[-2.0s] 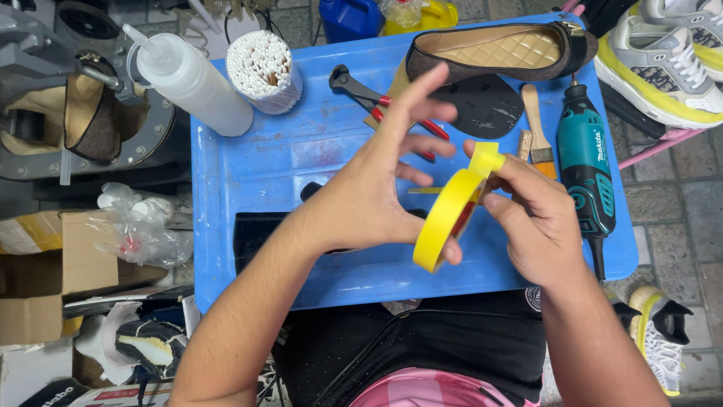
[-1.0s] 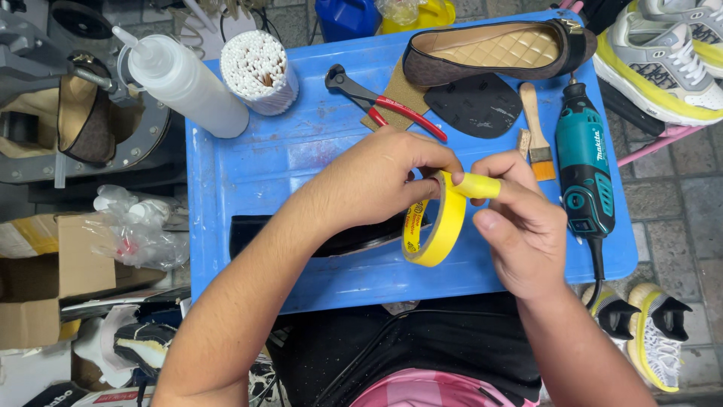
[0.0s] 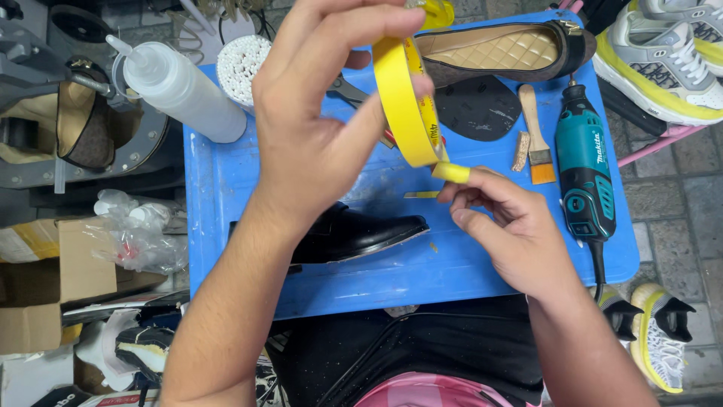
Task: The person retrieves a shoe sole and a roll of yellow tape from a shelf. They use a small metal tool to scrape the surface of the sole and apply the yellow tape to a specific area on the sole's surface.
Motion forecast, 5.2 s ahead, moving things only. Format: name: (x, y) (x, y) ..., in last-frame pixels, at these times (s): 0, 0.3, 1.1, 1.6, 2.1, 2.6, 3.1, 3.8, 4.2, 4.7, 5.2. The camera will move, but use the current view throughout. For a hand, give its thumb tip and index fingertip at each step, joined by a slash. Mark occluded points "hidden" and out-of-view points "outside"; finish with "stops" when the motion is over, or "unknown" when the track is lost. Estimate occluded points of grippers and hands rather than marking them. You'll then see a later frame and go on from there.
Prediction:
roll of yellow tape: (407, 99) (430, 219) (443, 150) (442, 112) (493, 236) (493, 245) hidden hidden hidden (369, 195) (369, 195)
left hand: (424, 96)/(402, 31) (421, 251)/(437, 90) (468, 134)/(458, 83) (468, 89)/outside (487, 266)/(478, 163) (536, 240)/(484, 213) (516, 181)/(496, 184) (470, 155)/(451, 149) (384, 153)/(381, 141) (404, 158)/(398, 132) (437, 155)/(458, 134)
right hand: (458, 217)/(445, 180) (498, 198)/(481, 153) (458, 241)/(445, 218) (464, 220)/(449, 202) (528, 196)/(503, 173) (492, 204)/(489, 182) (504, 156)/(516, 147) (528, 115)/(528, 100) (494, 136)/(490, 129) (506, 137)/(470, 136) (523, 131)/(452, 144)

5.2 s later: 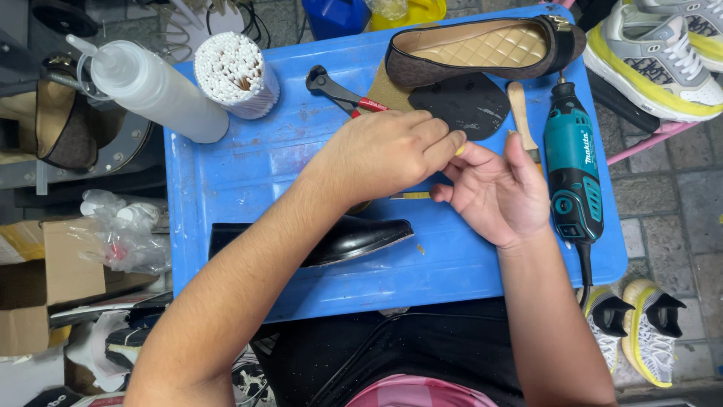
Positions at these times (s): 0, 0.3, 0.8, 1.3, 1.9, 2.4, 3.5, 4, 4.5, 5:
roll of yellow tape: (358, 206) (358, 206) (351, 181) (415, 184) (425, 185) (434, 122) (434, 171) (445, 211) (380, 158) (376, 74)
left hand: (431, 159)/(453, 137) (421, 151)/(452, 113) (357, 150)/(365, 138) (418, 159)/(423, 140) (432, 148)/(426, 133) (434, 107)/(426, 59) (482, 150)/(455, 95) (496, 235)/(432, 82) (441, 212)/(449, 160) (421, 123)/(437, 81)
right hand: (521, 134)/(447, 147) (511, 146)/(449, 150) (424, 176)/(469, 108) (458, 158)/(519, 105) (457, 141)/(531, 82) (442, 174)/(493, 104) (455, 178)/(515, 94) (481, 153)/(544, 83) (470, 198)/(494, 152) (479, 186)/(521, 140)

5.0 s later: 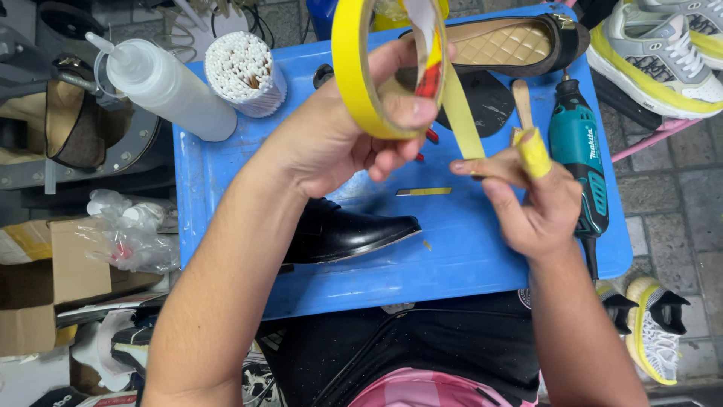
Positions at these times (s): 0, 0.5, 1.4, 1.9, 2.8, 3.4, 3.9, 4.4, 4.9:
roll of yellow tape: (389, 62) (420, 61) (428, 178) (405, 101) (416, 184) (364, 62) (441, 203) (429, 185) (449, 170)
left hand: (429, 112)/(443, 74) (444, 94)/(446, 93) (424, 189)/(434, 174) (400, 83)/(414, 63) (419, 173)/(427, 151) (363, 22)/(360, 1) (456, 208)/(424, 82) (425, 173)/(434, 159) (469, 167)/(461, 148)
right hand: (483, 178)/(526, 130) (463, 227)/(471, 200) (558, 117)/(637, 25) (477, 181)/(496, 98) (514, 183)/(527, 94) (471, 175)/(500, 105) (490, 151)/(532, 87) (480, 152)/(558, 77) (469, 140)/(596, 74)

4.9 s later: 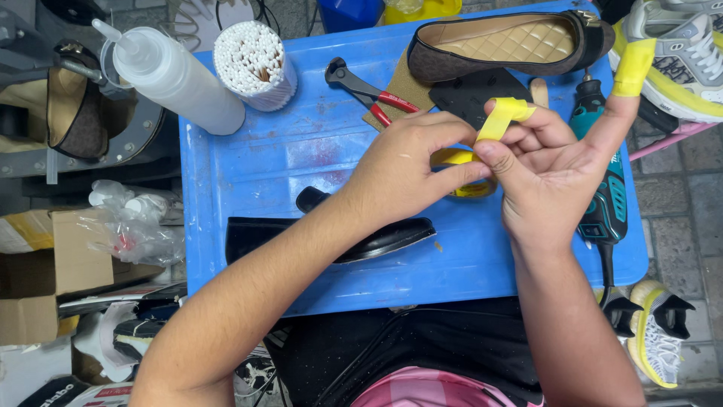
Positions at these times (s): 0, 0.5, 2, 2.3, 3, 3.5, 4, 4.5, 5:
roll of yellow tape: (464, 173) (447, 200) hidden (303, 217) (344, 217) (336, 189) (306, 263) (140, 375) (257, 375)
left hand: (485, 171)/(477, 150) (466, 140)/(455, 155) (437, 113)/(415, 101) (336, 168)/(289, 41) (356, 162)/(355, 168) (362, 159)/(360, 145) (358, 199)/(361, 211) (104, 373)/(73, 333) (248, 358)/(247, 362)
right hand: (486, 142)/(622, 76) (481, 138)/(621, 77) (467, 82)/(559, 30) (438, 148)/(515, 50) (414, 181)/(497, 83) (438, 189)/(415, 116) (401, 216)/(441, 118) (360, 232)/(346, 198) (489, 143)/(497, 135)

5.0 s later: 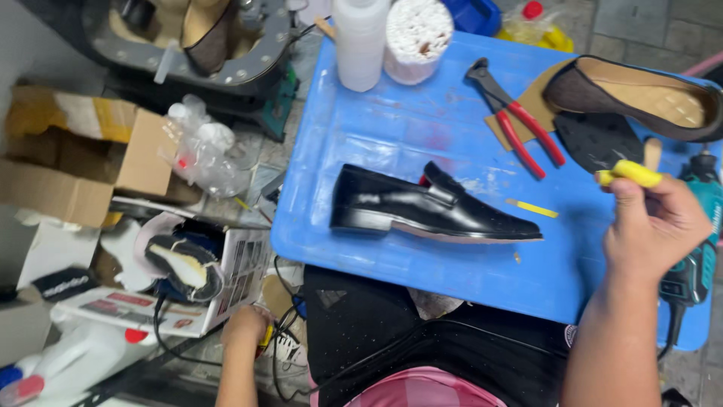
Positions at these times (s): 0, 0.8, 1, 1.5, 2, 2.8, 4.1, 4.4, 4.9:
roll of yellow tape: (265, 335) (285, 301) (285, 314) hidden hidden (344, 276) hidden hidden hidden
black leather loafer with tan sole: (429, 209) (429, 209) (429, 209) (429, 209) (429, 209) (432, 191) (420, 165) (422, 156) (424, 158)
small metal blade with yellow grip: (533, 208) (532, 208) (535, 212) (564, 220) (569, 201) hidden (529, 171) (525, 169) (517, 174)
left hand: (268, 315)/(263, 318) (298, 320)/(299, 303) (297, 325)/(288, 308) (526, 237)/(518, 213) (559, 218)/(575, 152) (479, 167)/(446, 154) (484, 142)/(474, 136) (485, 130)/(469, 130) (487, 128)/(468, 132)
right hand: (612, 178)/(623, 172) (529, 216)/(542, 198) (535, 220)/(543, 194) (564, 218)/(579, 193) (564, 209)/(556, 194) (532, 176)/(546, 156) (532, 180)/(539, 167) (533, 182)/(539, 173) (536, 179)/(532, 170)

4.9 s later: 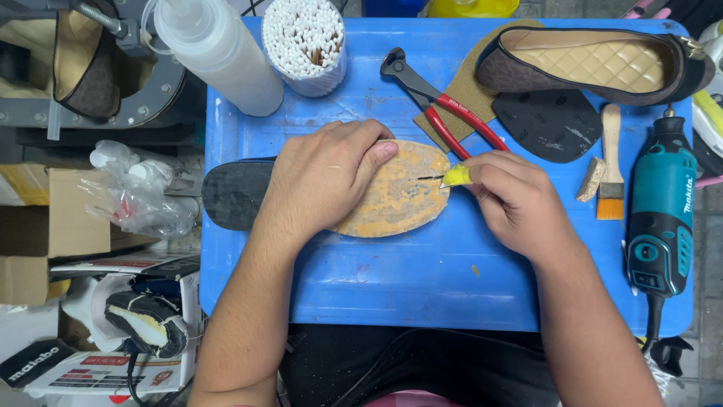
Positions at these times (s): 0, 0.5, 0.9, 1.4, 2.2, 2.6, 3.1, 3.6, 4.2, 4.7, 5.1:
small metal blade with yellow grip: (444, 185) (441, 191) (442, 195) (442, 195) (452, 177) (449, 180) (449, 177) (459, 178) (455, 178) (441, 180) (440, 180)
left hand: (393, 143)/(379, 144) (389, 144)/(378, 145) (390, 145)/(378, 146) (389, 144)/(378, 146) (391, 146)/(380, 147) (404, 143)/(393, 131) (410, 234)/(416, 122) (383, 228)/(381, 103) (386, 230)/(388, 117) (386, 232)/(390, 122) (386, 233)/(390, 125)
right hand: (469, 184)/(461, 177) (470, 197)/(464, 186) (449, 208)/(463, 195) (449, 206)/(463, 194) (467, 185)/(471, 170) (460, 198)/(466, 187) (458, 189)/(460, 175) (462, 188)/(463, 172) (465, 183)/(466, 171) (448, 191)/(452, 174) (447, 186)/(454, 176)

